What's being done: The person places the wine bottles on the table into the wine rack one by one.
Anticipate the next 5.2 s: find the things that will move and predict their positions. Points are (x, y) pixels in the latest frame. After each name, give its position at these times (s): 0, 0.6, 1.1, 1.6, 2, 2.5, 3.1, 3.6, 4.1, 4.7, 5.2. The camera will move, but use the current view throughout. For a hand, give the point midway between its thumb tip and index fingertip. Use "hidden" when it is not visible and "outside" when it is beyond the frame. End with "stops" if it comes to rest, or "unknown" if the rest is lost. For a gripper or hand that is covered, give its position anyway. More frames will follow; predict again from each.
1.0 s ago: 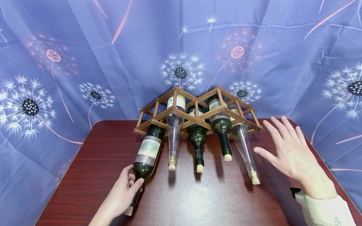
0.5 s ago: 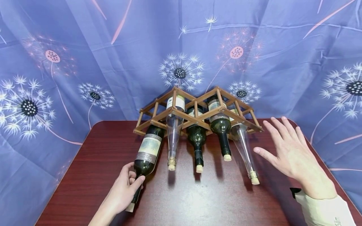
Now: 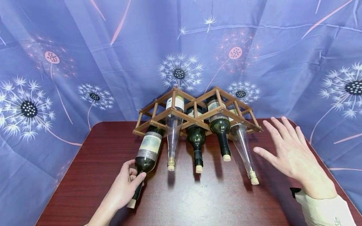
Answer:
dark green wine bottle with pale landscape label: (148, 152) (149, 148) (151, 145) (152, 144) (152, 143) (153, 140) (153, 138) (154, 136) (154, 134) stops
left hand: (142, 166) (143, 162) (145, 159) (148, 157) (149, 156) (150, 154) (150, 151) (150, 148) (151, 146) (151, 143) (151, 142)

